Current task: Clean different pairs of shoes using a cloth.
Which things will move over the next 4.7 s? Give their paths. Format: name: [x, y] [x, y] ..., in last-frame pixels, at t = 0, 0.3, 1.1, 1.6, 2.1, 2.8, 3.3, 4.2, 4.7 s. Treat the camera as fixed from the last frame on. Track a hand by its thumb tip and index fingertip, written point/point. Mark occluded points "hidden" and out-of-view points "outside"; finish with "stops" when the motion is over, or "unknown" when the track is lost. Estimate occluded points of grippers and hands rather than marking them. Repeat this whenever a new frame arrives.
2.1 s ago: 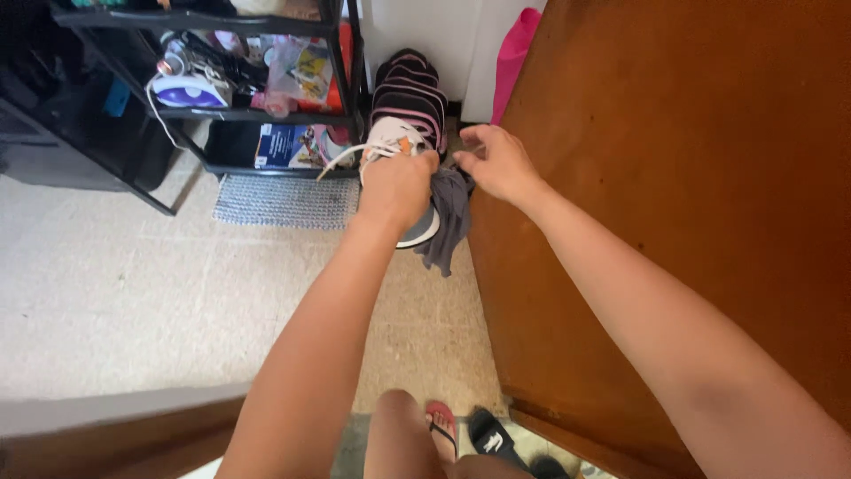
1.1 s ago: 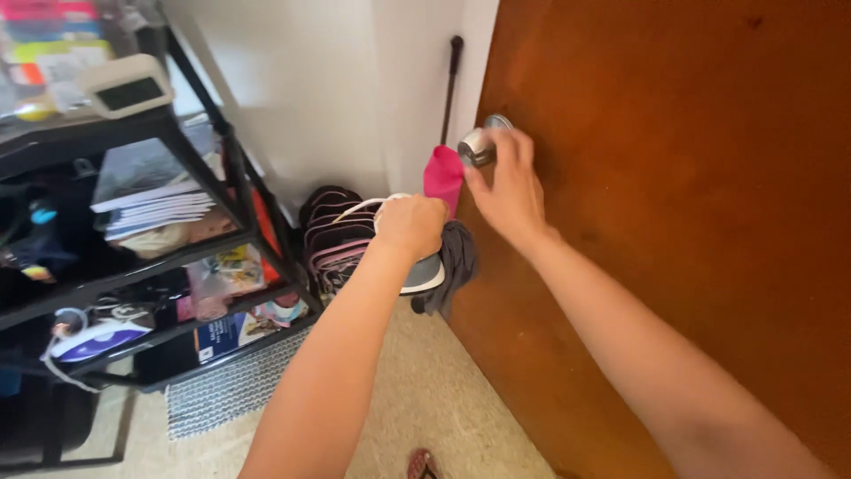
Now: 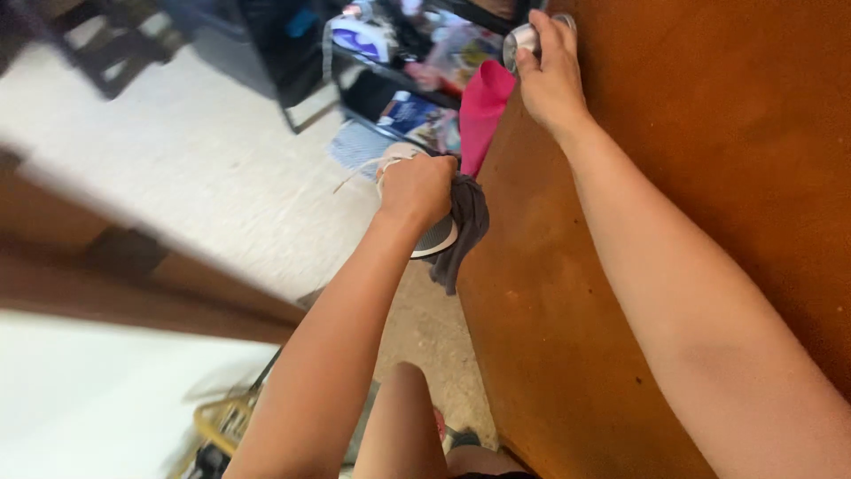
white sneaker with orange accents: [418, 202] [425, 230] [325, 302] [210, 351] [146, 369] outside outside outside outside
dark gray cloth: [464, 229] [465, 250] [370, 310] [272, 349] [197, 349] outside outside outside outside
brown wooden door: [665, 233] [643, 191] [534, 188] [481, 211] [429, 319] stops
left hand: [438, 189]/[446, 176] [434, 207]/[438, 193] [333, 284]/[346, 266] [217, 323]/[229, 304] [149, 343]/[151, 320] outside outside outside outside
right hand: [521, 52]/[534, 13] [469, 73]/[483, 35] [312, 155]/[311, 119] [194, 217]/[183, 179] [148, 293]/[117, 244] outside outside outside outside

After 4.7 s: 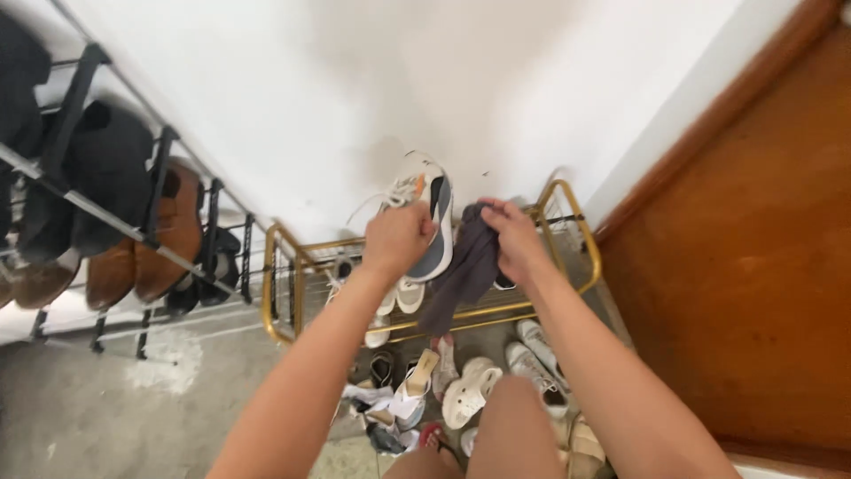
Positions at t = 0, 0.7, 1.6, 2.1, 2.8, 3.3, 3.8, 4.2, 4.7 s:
white sneaker with orange accents: [423, 217] [475, 346] outside outside outside outside outside outside outside
dark gray cloth: [465, 266] [506, 386] outside outside [383, 455] [347, 437] outside [386, 442] outside
left hand: [432, 225]/[422, 229] [480, 363]/[482, 356] [356, 445]/[377, 425] [306, 471]/[321, 457] outside [312, 455]/[331, 432] [315, 459]/[332, 443] outside outside/[404, 469]
right hand: [486, 210]/[479, 201] [471, 328]/[483, 308] outside/[408, 456] outside/[342, 451] [387, 390]/[386, 380] [358, 464]/[365, 450] outside [393, 436]/[393, 421] [377, 464]/[374, 447]

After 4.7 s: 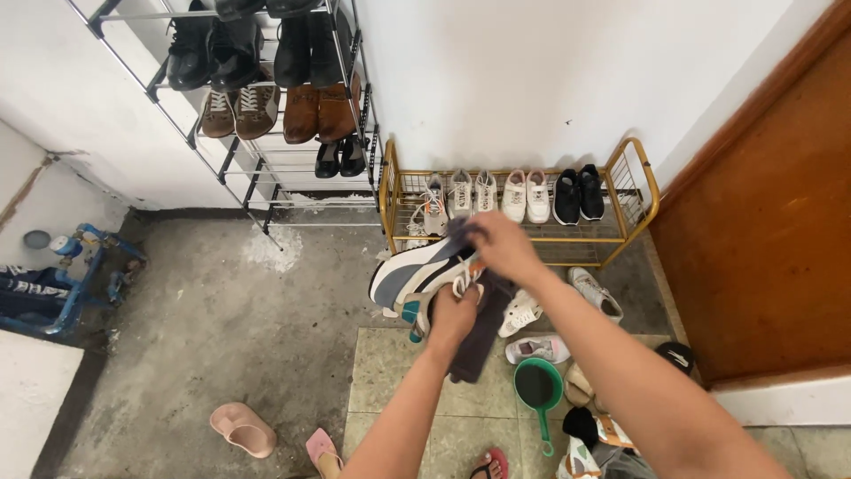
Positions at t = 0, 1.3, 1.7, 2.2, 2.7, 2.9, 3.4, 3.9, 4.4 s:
white sneaker with orange accents: [423, 273] [403, 219] [398, 204] [414, 195] [415, 201] [415, 200] [409, 216] stops
dark gray cloth: [484, 299] [447, 260] [426, 266] [421, 258] [424, 253] [426, 252] [431, 254] [427, 249] [424, 246]
left hand: [475, 288]/[477, 284] [415, 225]/[407, 215] [409, 193]/[408, 181] [401, 191]/[394, 170] [403, 221]/[398, 206] [403, 227]/[400, 214] [407, 240]/[403, 226] [415, 252]/[411, 235] [418, 248]/[414, 233]
right hand: [475, 231]/[472, 223] [421, 250]/[443, 233] [412, 242]/[424, 247] [423, 231]/[424, 240] [424, 227]/[425, 235] [426, 226]/[426, 234] [431, 225]/[438, 242] [432, 230]/[429, 234] [441, 235]/[442, 231]

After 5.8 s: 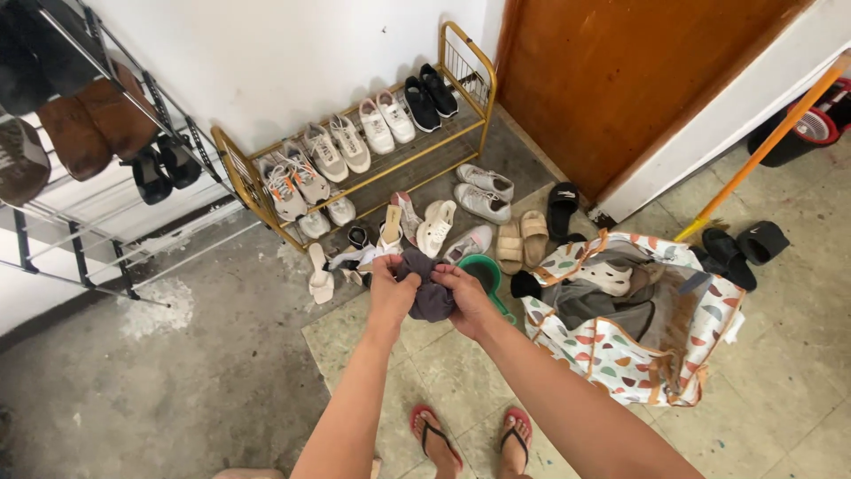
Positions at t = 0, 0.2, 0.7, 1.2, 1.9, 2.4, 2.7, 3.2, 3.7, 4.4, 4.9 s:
dark gray cloth: [427, 286] [457, 295] [508, 290] [499, 267] [484, 203] [519, 181] [526, 179] [525, 186] [529, 183] [460, 218] [447, 229]
white and pink sneaker: [404, 214] [404, 214] [404, 214] [404, 214] [404, 214] [404, 214] [404, 214] [404, 214] [404, 214] [404, 214] [416, 231]
left hand: [415, 275]/[400, 260] [449, 278]/[438, 264] [483, 270]/[480, 263] [477, 245]/[471, 238] [474, 200]/[468, 202] [451, 178]/[451, 185] [413, 176]/[421, 182] [419, 188]/[428, 193] [431, 194]/[435, 199] [426, 233]/[425, 235] [429, 255]/[423, 260]
right hand: [436, 272]/[435, 268] [471, 270]/[460, 271] [530, 270]/[512, 273] [521, 246]/[514, 236] [514, 186]/[497, 198] [524, 162]/[516, 174] [532, 160]/[528, 169] [532, 166]/[532, 178] [532, 170]/[530, 174] [466, 211]/[467, 213] [450, 224]/[448, 227]

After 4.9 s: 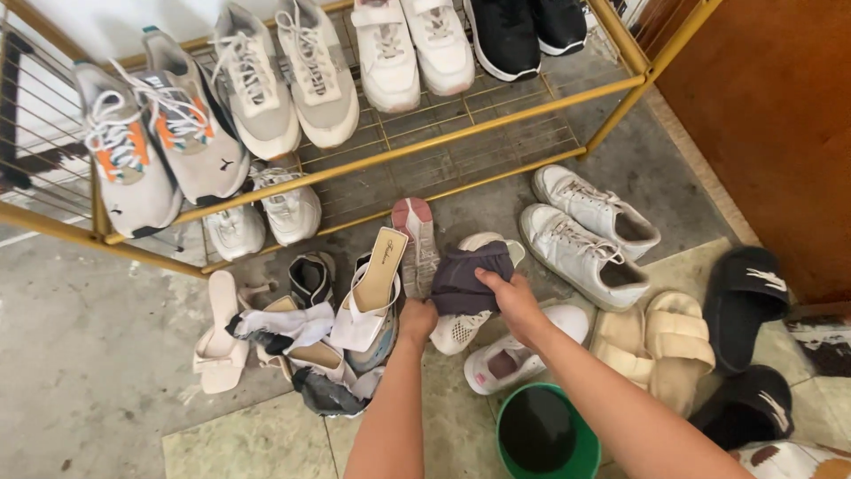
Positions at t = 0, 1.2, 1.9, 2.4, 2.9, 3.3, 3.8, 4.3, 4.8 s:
dark gray cloth: [469, 278] [489, 289] [677, 308] hidden hidden hidden hidden hidden hidden
white and pink sneaker: [416, 249] [418, 251] [649, 225] hidden hidden hidden hidden hidden hidden
left hand: [428, 299]/[418, 304] [432, 283]/[423, 292] outside/[573, 373] unknown
right hand: [479, 271]/[473, 272] [521, 268]/[513, 265] [598, 276]/[566, 272] unknown

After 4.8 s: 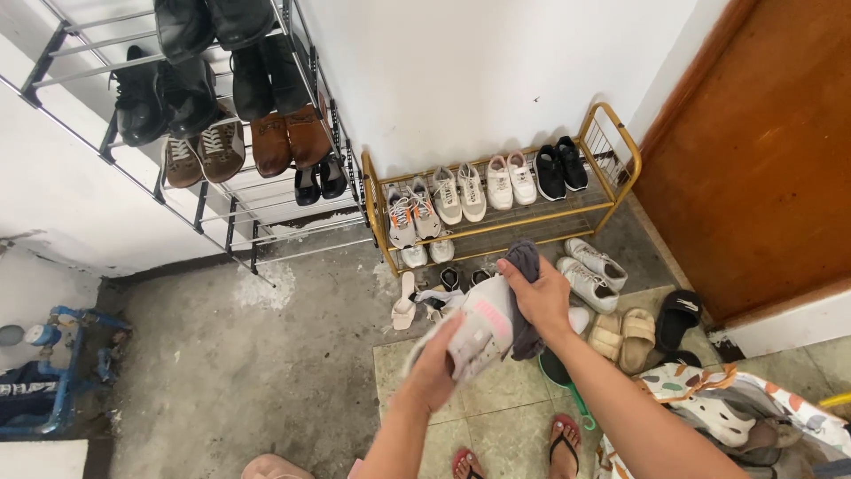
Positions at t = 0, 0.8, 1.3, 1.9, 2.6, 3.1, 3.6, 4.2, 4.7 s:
dark gray cloth: [524, 286] [456, 286] [505, 263] [557, 287] [538, 268] [540, 267] [504, 288] [519, 283] [496, 292]
white and pink sneaker: [469, 333] [439, 337] [484, 335] [516, 280] [499, 321] [491, 325] [477, 324] [494, 341] [445, 270]
left hand: [464, 323]/[485, 318] [408, 310]/[449, 290] [478, 297]/[511, 276] [472, 278]/[511, 253] [470, 292]/[515, 273] [423, 310]/[478, 284] [405, 299]/[439, 273] [429, 299]/[478, 286] [412, 265]/[427, 239]
right hand: [500, 265]/[514, 262] [446, 312]/[464, 278] [500, 299]/[502, 274] [553, 291]/[546, 285] [507, 294]/[538, 266] [542, 232]/[545, 245] [494, 314]/[489, 290] [500, 275]/[503, 245] [486, 305]/[487, 283]

